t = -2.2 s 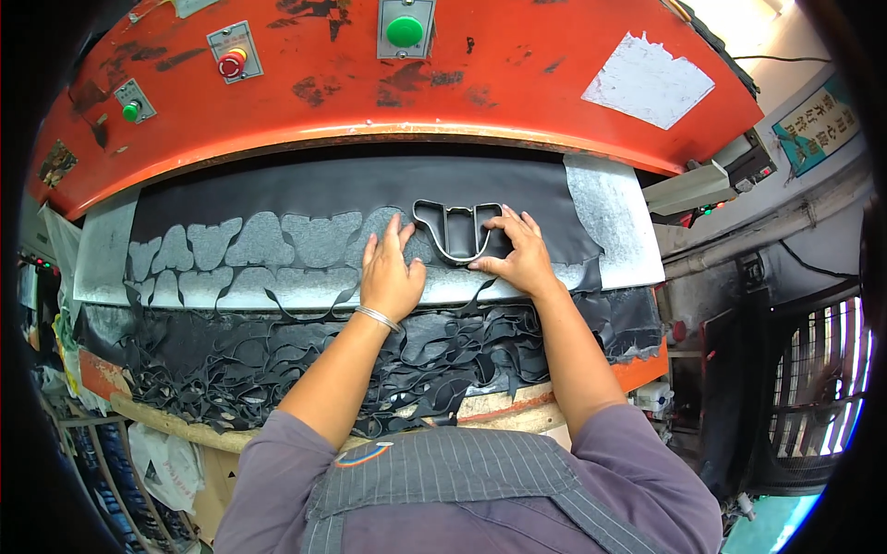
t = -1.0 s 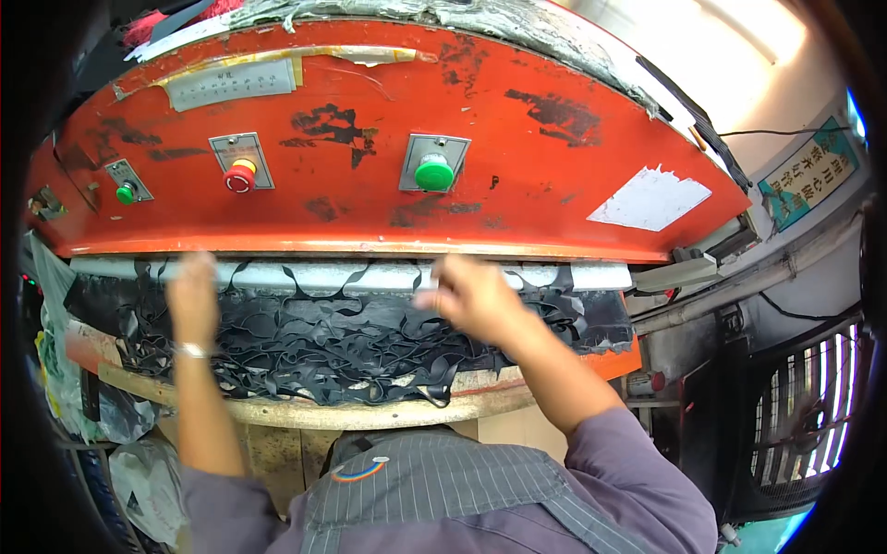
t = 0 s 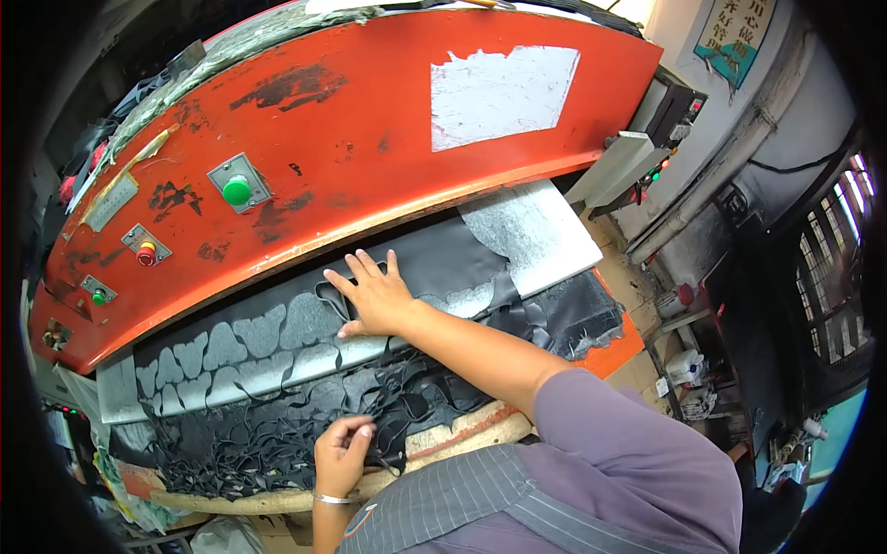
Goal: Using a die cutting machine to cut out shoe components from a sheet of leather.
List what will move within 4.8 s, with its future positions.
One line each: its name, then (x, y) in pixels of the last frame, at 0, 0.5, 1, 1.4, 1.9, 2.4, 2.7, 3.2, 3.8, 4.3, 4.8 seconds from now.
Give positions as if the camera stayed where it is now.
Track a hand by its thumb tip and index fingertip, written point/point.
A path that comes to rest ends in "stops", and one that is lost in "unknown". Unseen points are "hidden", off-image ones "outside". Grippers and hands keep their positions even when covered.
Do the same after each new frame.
metal cutting die: (346, 301) (376, 406) (449, 446) (488, 381) (466, 330) (430, 313) (432, 257) (423, 263) (419, 269) (419, 269) (408, 268)
cut black leather pieces: hidden (379, 408) (460, 467) (390, 481) outside hidden hidden hidden hidden hidden hidden
left hand: (365, 428)/(366, 423) (347, 410)/(371, 379) (463, 457)/(446, 422) (341, 498)/(358, 475) outside (278, 504)/(273, 499) (388, 317)/(369, 297) (400, 304)/(385, 284) (381, 309)/(357, 286) (113, 344)/(97, 350) (351, 444)/(351, 443)
right hand: (342, 329)/(329, 270) (386, 417)/(363, 366) (448, 442)/(424, 440) (489, 354)/(459, 337) (498, 324)/(473, 294) (462, 312)/(460, 301) (458, 272)/(462, 262) (458, 283)/(454, 250) (450, 289)/(448, 248) (237, 256)/(242, 216) (427, 456)/(417, 429)

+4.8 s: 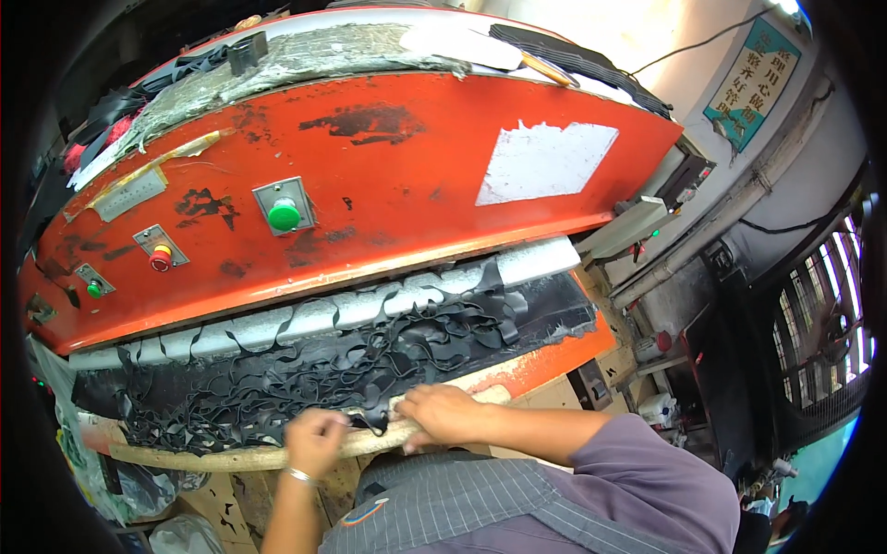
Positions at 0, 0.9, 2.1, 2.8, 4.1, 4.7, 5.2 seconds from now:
metal cutting die: (416, 260) (401, 253) (461, 224) (467, 214) (471, 227) hidden hidden
black leather sheet: (319, 316) (319, 316) (319, 316) (319, 316) (319, 316) (319, 316) (294, 303)
sliding press table with white cutting board: (346, 346) (346, 346) (346, 346) (346, 346) (346, 346) (346, 346) (322, 342)
left hand: (335, 417)/(335, 416) (375, 364)/(371, 369) (435, 272)/(416, 237) (429, 268)/(407, 230) (165, 276)/(146, 270) (280, 405)/(281, 404) (364, 434)/(358, 438)
right hand: (410, 438)/(404, 410) (419, 261)/(392, 238) (474, 265)/(472, 233) (475, 258)/(472, 225) (376, 272)/(382, 229) (382, 414)/(390, 385) (429, 444)/(429, 415)

